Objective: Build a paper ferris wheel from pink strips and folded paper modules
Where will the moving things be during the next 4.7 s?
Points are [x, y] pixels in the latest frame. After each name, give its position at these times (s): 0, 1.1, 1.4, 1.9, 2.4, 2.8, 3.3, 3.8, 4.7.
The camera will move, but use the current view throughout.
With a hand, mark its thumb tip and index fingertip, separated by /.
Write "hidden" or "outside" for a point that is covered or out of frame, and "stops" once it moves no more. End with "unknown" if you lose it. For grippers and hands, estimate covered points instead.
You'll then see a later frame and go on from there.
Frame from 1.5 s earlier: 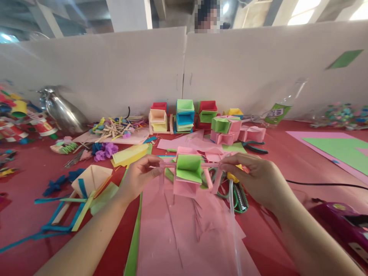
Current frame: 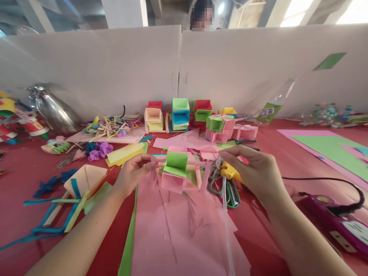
pink and green paper ferris wheel: [176, 169] [173, 171] [170, 171] [170, 172] [171, 171] [172, 172] [172, 174] [173, 173] [177, 177]
left hand: [155, 163]/[155, 160] [157, 165]/[157, 163] [154, 164]/[156, 166] [155, 166]/[156, 167] [157, 169]/[160, 160] [159, 169]/[161, 159] [159, 176]/[160, 169] [157, 178]/[155, 164] [156, 180]/[156, 170]
right hand: [222, 152]/[221, 157] [208, 163]/[202, 166] [204, 165]/[199, 167] [203, 165]/[198, 166] [194, 168]/[191, 159] [187, 167]/[188, 167] [170, 160]/[166, 157] [156, 162]/[161, 167] [159, 168]/[161, 171]

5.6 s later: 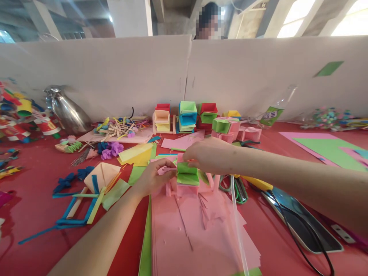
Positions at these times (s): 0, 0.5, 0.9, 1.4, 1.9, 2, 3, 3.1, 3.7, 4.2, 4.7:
pink and green paper ferris wheel: [188, 176] [191, 173] [188, 170] [188, 170] [190, 168] [191, 168] [190, 172] [189, 172] [193, 172] [198, 166] [199, 167]
left hand: [177, 170]/[176, 171] [176, 169]/[175, 169] [176, 168]/[177, 163] [175, 169]/[179, 167] [174, 168]/[179, 168] [174, 169]/[180, 170] [172, 172]/[174, 172] [171, 172]/[174, 172] [177, 179]/[178, 163] [169, 174]/[174, 164] [171, 176]/[175, 169]
right hand: [192, 161]/[190, 165] [194, 160]/[190, 161] [192, 171]/[189, 159] [189, 153]/[187, 157] [188, 149]/[186, 158] [188, 148]/[186, 158] [219, 167]/[211, 157] [215, 170]/[208, 157] [196, 154]/[191, 157] [204, 146]/[199, 149] [205, 146]/[201, 149]

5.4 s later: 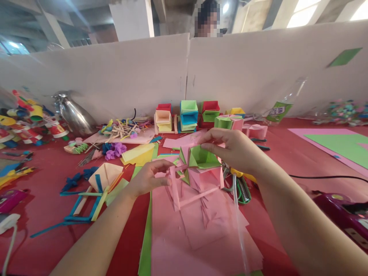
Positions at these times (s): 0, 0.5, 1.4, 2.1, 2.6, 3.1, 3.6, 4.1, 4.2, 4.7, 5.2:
pink and green paper ferris wheel: [198, 165] [196, 163] [196, 162] [191, 157] [178, 148] [167, 145] [170, 146] [172, 147] stops
yellow hot glue gun: [244, 175] [244, 175] [244, 175] [244, 175] [244, 170] [260, 173] [193, 188] [194, 192] [194, 192] [193, 194] [191, 197]
left hand: [173, 183]/[176, 169] [179, 180]/[182, 168] [177, 174]/[182, 165] [171, 165]/[174, 158] [160, 157]/[164, 150] [158, 155]/[161, 149] [160, 157]/[165, 150] [162, 158]/[167, 152] stops
right hand: [203, 144]/[200, 147] [205, 141]/[203, 145] [207, 142]/[203, 146] [221, 133]/[215, 130] [252, 181]/[248, 180] [240, 176]/[244, 173] [193, 194]/[192, 194] [190, 197]/[199, 199] [191, 197]/[200, 200] [194, 195]/[203, 203] [194, 199]/[205, 208]

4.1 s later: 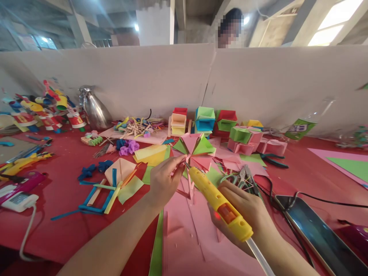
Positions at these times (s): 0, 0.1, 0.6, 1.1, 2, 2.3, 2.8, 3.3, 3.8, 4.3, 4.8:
pink and green paper ferris wheel: [194, 153] [194, 153] [195, 155] [195, 154] [194, 153] [198, 161] [202, 165] [203, 167] [202, 167] [201, 165] [201, 163]
yellow hot glue gun: [219, 202] [219, 203] [219, 204] [218, 208] [218, 208] [218, 207] [241, 240] [230, 235] [229, 236] [239, 251] [260, 184]
left hand: [183, 163]/[189, 157] [183, 163]/[188, 158] [184, 163]/[188, 159] [184, 165]/[188, 160] [183, 164]/[189, 160] [183, 163]/[191, 160] [194, 173]/[201, 164] [193, 179]/[204, 167] [192, 179]/[202, 166] [190, 178]/[200, 164] [189, 176]/[198, 163]
right hand: [211, 207]/[221, 210] [212, 206]/[222, 211] [217, 205]/[227, 216] [217, 210]/[230, 221] [219, 211]/[231, 222] [219, 210]/[230, 221] [237, 238]/[247, 251] [233, 238]/[242, 252] [233, 241]/[241, 254] [239, 251]/[239, 252] [260, 184]/[266, 182]

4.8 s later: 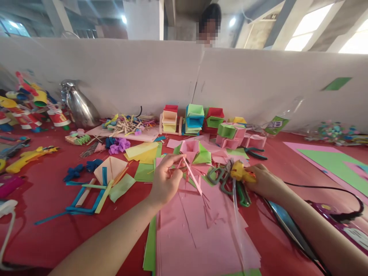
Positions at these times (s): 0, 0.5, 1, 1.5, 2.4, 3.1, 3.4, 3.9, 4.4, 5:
pink and green paper ferris wheel: [191, 157] [199, 164] [202, 164] [202, 163] [201, 163] [201, 162] [200, 163] [200, 163] [216, 168] [223, 182]
yellow hot glue gun: [244, 174] [254, 184] stops
left hand: [181, 170]/[189, 157] [191, 179]/[198, 166] [197, 183]/[205, 170] [206, 189]/[211, 174] [208, 191]/[215, 177] [208, 190]/[215, 178] [208, 190]/[213, 179] [212, 184]/[213, 183] [229, 180]/[222, 181] [227, 185]/[220, 184]
right hand: [243, 174]/[249, 172] [210, 204]/[206, 203] [211, 195]/[208, 197] [214, 192]/[211, 194] [216, 191]/[214, 196] [218, 191]/[216, 197] [218, 192]/[215, 195] [219, 190]/[215, 193] [234, 188]/[228, 190] [237, 191]/[234, 190]

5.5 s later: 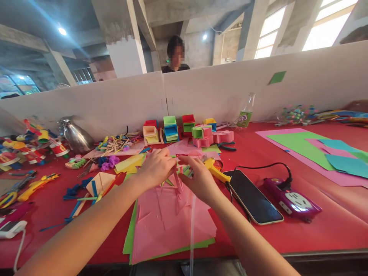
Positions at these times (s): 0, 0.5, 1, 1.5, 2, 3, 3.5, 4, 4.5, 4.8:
pink and green paper ferris wheel: [177, 170] [175, 169] [158, 166] [162, 165] [167, 164] [164, 168] stops
left hand: [176, 168]/[172, 169] [169, 165]/[173, 158] [141, 167]/[143, 160] [145, 165]/[146, 164] [149, 162]/[149, 161] [148, 167]/[148, 166] stops
right hand: [183, 172]/[179, 159] [179, 171]/[175, 161] [178, 164]/[176, 158] [180, 163]/[179, 159] [186, 162]/[185, 160] [185, 163]/[186, 145] stops

